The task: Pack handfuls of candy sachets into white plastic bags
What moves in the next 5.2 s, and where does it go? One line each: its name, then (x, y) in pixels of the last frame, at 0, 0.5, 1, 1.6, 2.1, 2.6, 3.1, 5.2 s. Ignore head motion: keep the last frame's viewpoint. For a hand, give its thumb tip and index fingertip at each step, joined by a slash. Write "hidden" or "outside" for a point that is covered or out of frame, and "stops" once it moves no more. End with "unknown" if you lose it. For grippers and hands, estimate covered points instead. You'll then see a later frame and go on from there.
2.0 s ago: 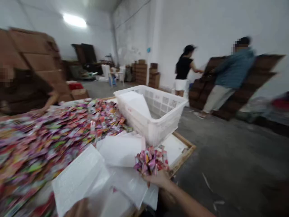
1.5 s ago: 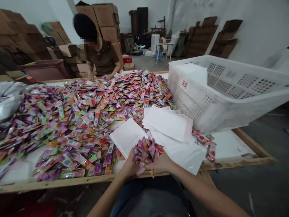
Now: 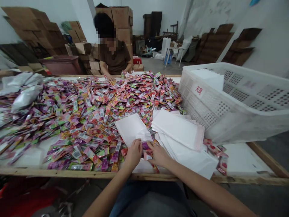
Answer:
handful of candy sachets: (147, 150) (149, 151) (146, 152) (143, 157) (143, 154) (141, 153) (149, 147) hidden
white plastic bag: (133, 132) (134, 131) (135, 129) (135, 128) (137, 128) (135, 130) (134, 132) (141, 148)
left hand: (141, 144)/(143, 143) (136, 145)/(136, 145) (139, 147)/(140, 147) (137, 149)/(138, 152) (134, 150)/(135, 147) (136, 152)/(136, 152) (142, 154)/(143, 156) (146, 176)/(150, 179)
right hand: (148, 158)/(145, 144) (145, 151)/(146, 147) (142, 154)/(145, 145) (141, 146)/(143, 145) (140, 150)/(145, 141) (138, 164)/(142, 143) (145, 149)/(148, 135) (142, 167)/(141, 166)

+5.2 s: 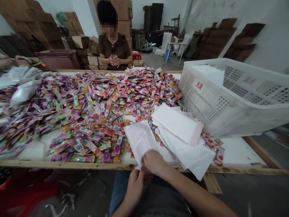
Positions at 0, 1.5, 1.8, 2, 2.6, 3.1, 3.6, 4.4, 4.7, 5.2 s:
white plastic bag: (142, 142) (142, 154) (140, 159) (140, 158) (141, 152) (145, 153) (91, 100) hidden hidden hidden
left hand: (146, 167)/(150, 170) (139, 171)/(139, 179) (122, 173)/(124, 169) (125, 176)/(136, 168) (126, 163)/(124, 175) (132, 162)/(138, 158) (63, 107)/(79, 107) (120, 123)/(120, 116) (121, 102)/(122, 96) (117, 113)/(122, 110)
right hand: (143, 159)/(141, 159) (166, 187)/(166, 191) (198, 196)/(185, 184) (161, 173)/(150, 171) (154, 154)/(157, 163) (156, 153)/(153, 152) (175, 153)/(168, 152) (153, 129)/(150, 126) (147, 100)/(143, 91) (141, 106)/(138, 103)

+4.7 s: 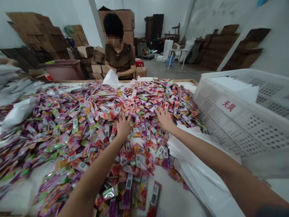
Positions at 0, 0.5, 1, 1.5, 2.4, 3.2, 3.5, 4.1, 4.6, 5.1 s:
handful of candy sachets: hidden hidden hidden hidden hidden (169, 178) (165, 161) (171, 167) (158, 175) (161, 129)
left hand: (129, 124)/(130, 115) (126, 142)/(132, 136) (141, 182)/(138, 162) (134, 146)/(129, 146) (145, 198)/(148, 195) (123, 185)/(127, 175) (142, 171)/(144, 166) (126, 166)/(127, 162) (131, 175)/(131, 171) (131, 136)/(125, 135)
right hand: (160, 120)/(155, 109) (154, 131)/(149, 126) (153, 176)/(150, 160) (156, 145)/(152, 144) (175, 200)/(168, 197) (166, 179)/(164, 172) (163, 163)/(164, 160) (167, 170)/(166, 167) (157, 180)/(157, 174) (155, 133)/(160, 131)

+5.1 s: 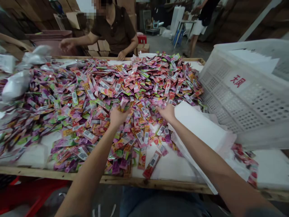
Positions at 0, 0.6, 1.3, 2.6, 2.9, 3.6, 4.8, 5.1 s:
handful of candy sachets: (162, 106) (165, 116) (168, 140) (168, 92) (174, 96) (158, 114) (139, 104) (146, 109)
left hand: (131, 111)/(125, 111) (127, 107)/(126, 107) (129, 110)/(128, 111) (134, 112)/(132, 110) (136, 116)/(133, 117) (135, 121)/(138, 117) (122, 114)/(117, 110) (126, 123)/(118, 120)
right hand: (155, 110)/(160, 108) (161, 119)/(160, 115) (167, 147)/(163, 141) (163, 96)/(164, 95) (165, 105)/(168, 98) (158, 125)/(155, 122) (139, 112)/(140, 106) (143, 117)/(148, 114)

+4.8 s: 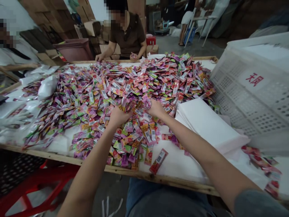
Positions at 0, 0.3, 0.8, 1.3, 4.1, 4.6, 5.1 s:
handful of candy sachets: (147, 103) (153, 107) (152, 123) (154, 120) (257, 175) (262, 166) (266, 159)
white plastic bag: (212, 125) (212, 125) (212, 125) (212, 125) (212, 125) (209, 121) (169, 126)
left hand: (131, 111)/(127, 108) (135, 120)/(127, 118) (134, 113)/(127, 112) (131, 118)/(124, 113) outside/(237, 152) (216, 139)/(214, 135) (175, 142)/(175, 140)
right hand: (147, 110)/(148, 105) (151, 115)/(156, 113) (145, 129)/(150, 126) (149, 128)/(153, 124) (256, 192)/(234, 167) unknown

